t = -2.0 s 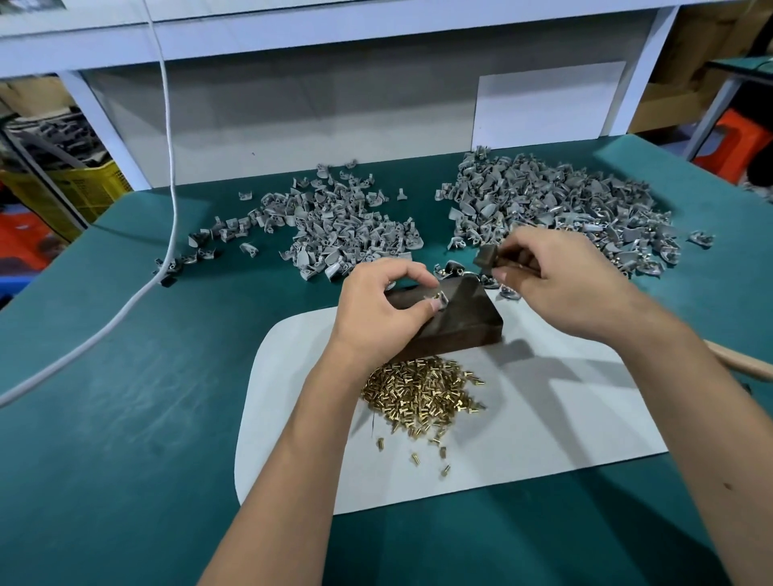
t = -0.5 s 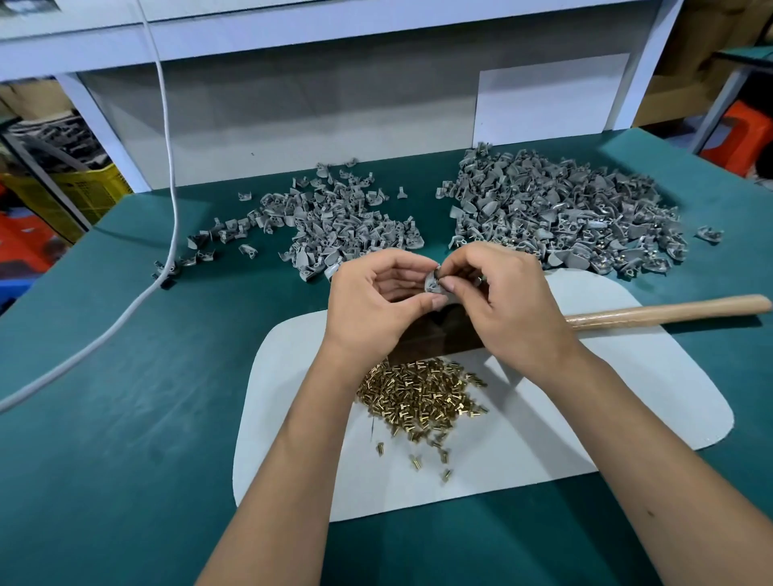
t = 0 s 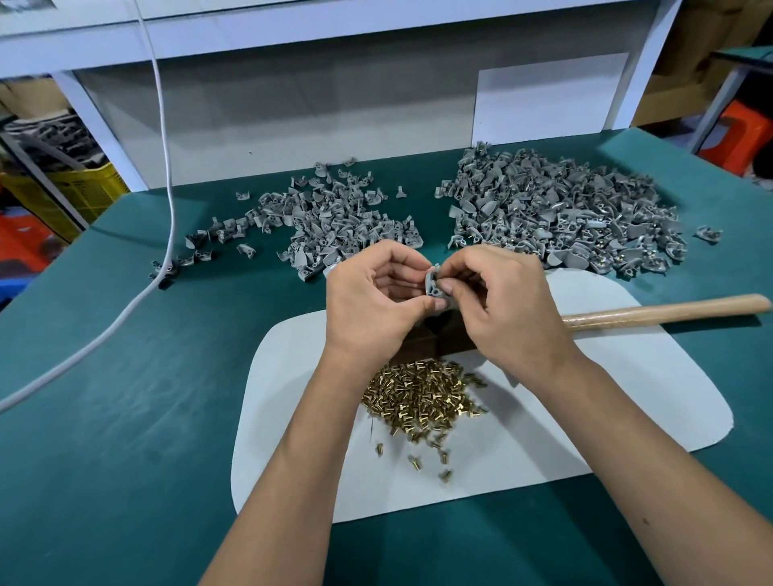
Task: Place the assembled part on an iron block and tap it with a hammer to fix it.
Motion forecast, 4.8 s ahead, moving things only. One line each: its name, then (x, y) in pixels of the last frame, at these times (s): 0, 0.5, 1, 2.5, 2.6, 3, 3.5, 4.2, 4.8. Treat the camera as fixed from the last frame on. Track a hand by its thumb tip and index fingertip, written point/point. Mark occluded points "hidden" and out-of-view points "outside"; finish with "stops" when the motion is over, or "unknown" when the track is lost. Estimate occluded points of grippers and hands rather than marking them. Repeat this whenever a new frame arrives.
hammer with wooden handle: (582, 321) (582, 321) (525, 333) (446, 263) (447, 262) (453, 241) (447, 264) (509, 270) (623, 320)
gray plastic part: (435, 284) (442, 280) (433, 302) (430, 304) (431, 307) (432, 302) (426, 306) (431, 302) (436, 297)
left hand: (447, 308)/(429, 271) (446, 296)/(439, 280) (430, 309)/(428, 300) (423, 312)/(417, 307) (422, 314)/(416, 308) (424, 313)/(417, 308) (420, 314)/(416, 307) (421, 307)/(425, 305) (427, 303)/(431, 305)
right hand: (448, 280)/(446, 278) (455, 269)/(450, 273) (531, 337)/(531, 328) (453, 260)/(460, 275) (451, 271)/(465, 285) (461, 242)/(475, 260) (448, 276)/(461, 292) (507, 287)/(516, 285) (433, 308)/(427, 290)

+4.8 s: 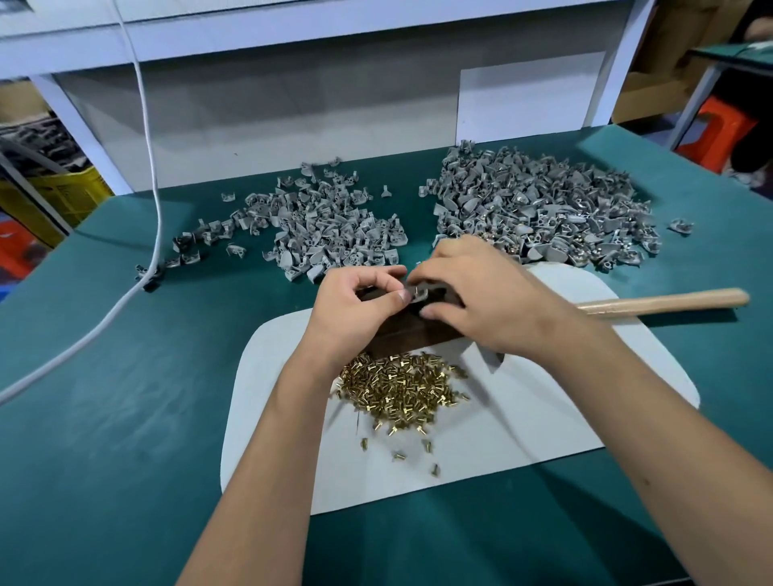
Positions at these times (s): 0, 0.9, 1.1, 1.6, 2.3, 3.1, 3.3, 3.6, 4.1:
hammer with wooden handle: (594, 309) (493, 322) (500, 299) (425, 252) (420, 257) (437, 246) (429, 240) (416, 249) (478, 258)
left hand: (410, 298)/(413, 301) (406, 290)/(411, 289) (404, 292)/(412, 288) (403, 292)/(410, 288) (399, 293)/(406, 288) (397, 299)/(398, 295) (396, 303)/(396, 301) (395, 303)/(395, 300) (399, 299)/(404, 300)
right hand: (415, 304)/(410, 286) (510, 330)/(515, 320) (520, 298)/(521, 306) (436, 251)/(448, 264) (434, 251)/(446, 262) (446, 254)/(456, 265) (442, 242)/(448, 252) (428, 246)/(436, 254) (480, 275)/(483, 269)

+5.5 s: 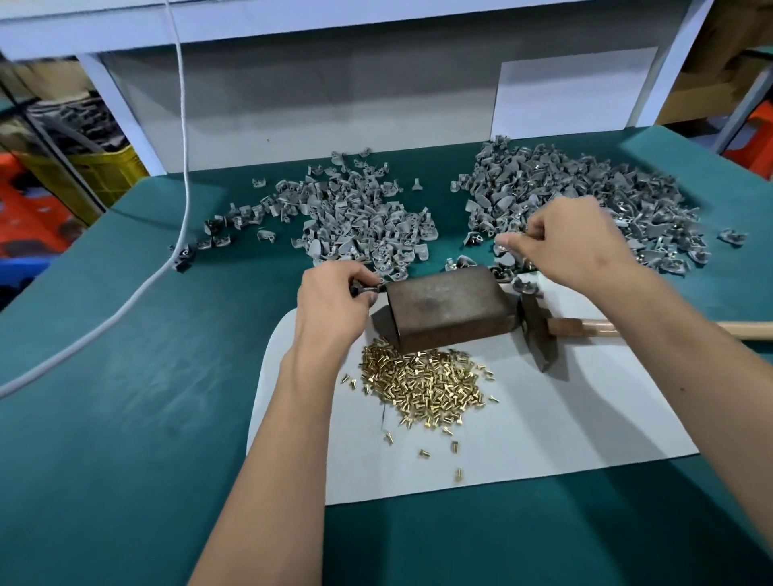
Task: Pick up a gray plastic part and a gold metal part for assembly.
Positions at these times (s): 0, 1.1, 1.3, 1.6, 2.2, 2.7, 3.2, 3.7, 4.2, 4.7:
gray plastic part: hidden (328, 256) (340, 254) (370, 258) (436, 266) (442, 272) (446, 279) (447, 277) (442, 271) (454, 262)
left hand: (372, 294)/(379, 283) (330, 263)/(326, 252) (340, 252)/(339, 244) (377, 240)/(385, 231) (426, 275)/(439, 250) (434, 275)/(443, 256) (445, 285)/(452, 263) (443, 285)/(450, 264) (431, 274)/(443, 261) (451, 285)/(451, 253)
right hand: (494, 235)/(538, 261) (366, 353)/(341, 365) (364, 313)/(353, 319) (446, 267)/(451, 261) (456, 273)/(460, 256) (454, 270)/(460, 257) (460, 278)/(462, 270) (460, 278)/(464, 272) (460, 269)/(455, 264) (469, 266)/(466, 262)

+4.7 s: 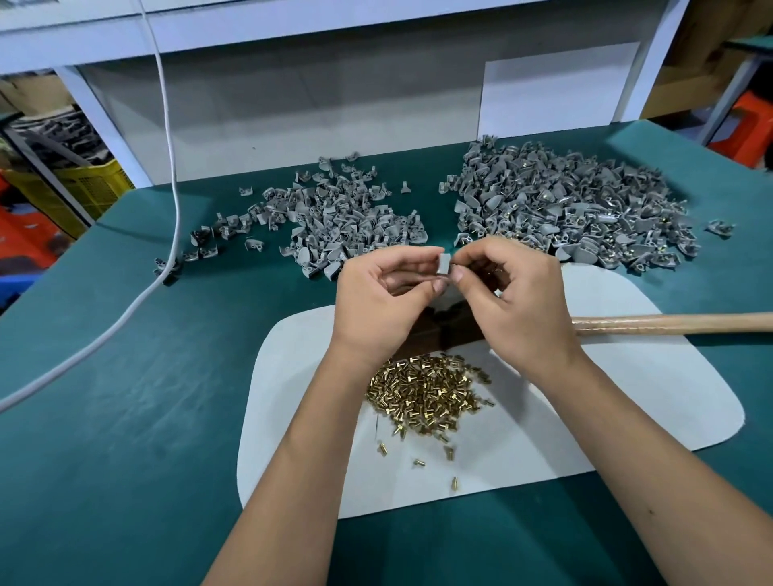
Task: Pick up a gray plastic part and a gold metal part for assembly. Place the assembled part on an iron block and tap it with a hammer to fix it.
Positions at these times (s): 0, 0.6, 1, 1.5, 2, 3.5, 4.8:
hammer with wooden handle: (589, 326) (589, 326) (589, 326) (589, 326) (536, 318) (447, 233) (463, 259)
gray plastic part: (443, 265) (446, 267) (450, 271) (434, 277) (438, 293) stops
left hand: (441, 289)/(440, 256) (440, 279)/(448, 256) (444, 282)/(455, 267) (447, 288)/(438, 257) (434, 298)/(433, 285) (431, 304)/(428, 296) (429, 302)/(432, 295)
right hand: (458, 269)/(455, 264) (463, 266)/(459, 266) (466, 273)/(462, 274) (477, 255)/(470, 259) (549, 319)/(547, 321) (454, 234)/(467, 242) (463, 261)/(477, 273)

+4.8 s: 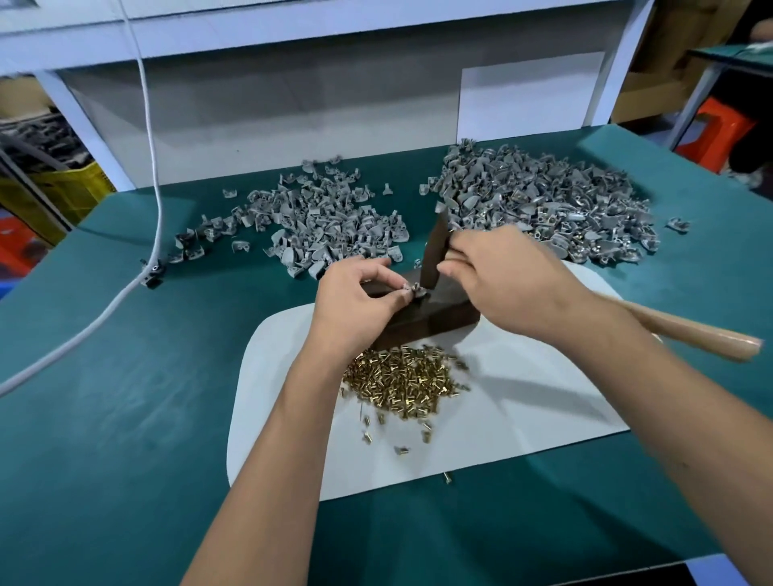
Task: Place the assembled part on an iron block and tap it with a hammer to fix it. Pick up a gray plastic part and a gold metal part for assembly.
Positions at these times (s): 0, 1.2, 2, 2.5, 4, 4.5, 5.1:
hammer with wooden handle: (435, 251) (550, 313) stops
left hand: (409, 297)/(412, 289) (368, 259)/(373, 269) (329, 290)/(327, 283) (339, 281)/(334, 264) (424, 292)/(408, 248) (420, 300)/(411, 265) (426, 297)/(416, 265)
right hand: (440, 256)/(453, 267) (429, 271)/(434, 258) (307, 382)/(307, 382) (323, 355)/(326, 355) (422, 275)/(429, 250) (423, 280)/(434, 252) (427, 282)/(436, 261)

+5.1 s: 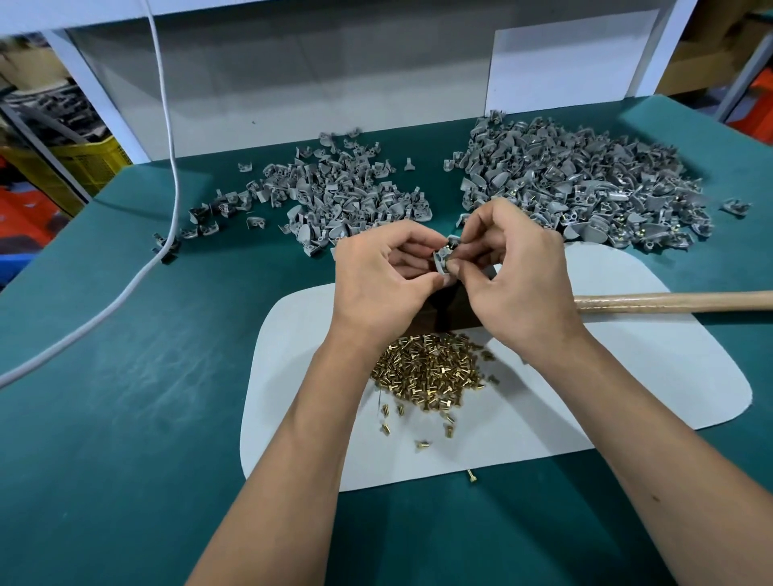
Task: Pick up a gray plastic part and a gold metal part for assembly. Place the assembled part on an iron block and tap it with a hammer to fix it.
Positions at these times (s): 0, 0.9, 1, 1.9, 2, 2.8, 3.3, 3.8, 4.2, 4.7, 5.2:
hammer with wooden handle: (592, 303) (592, 303) (592, 303) (592, 303) (592, 303) (519, 211) (468, 231) (481, 172) (453, 228) (476, 181) (517, 233)
gray plastic part: (442, 259) (446, 239) (446, 237) (449, 250) (437, 245) (441, 271) stops
left hand: (452, 281)/(443, 246) (446, 262)/(436, 235) (445, 258)/(435, 233) (455, 268)/(451, 249) (448, 259)/(435, 225) (430, 277)/(428, 271) stops
right hand: (454, 265)/(465, 241) (462, 240)/(456, 234) (462, 239)/(456, 236) (462, 246)/(454, 246) (470, 243)/(463, 249) (520, 224)/(532, 249) (471, 235)/(488, 249) (478, 193)/(488, 203) (454, 237)/(469, 244) (478, 197)/(490, 209) (513, 251)/(522, 250)

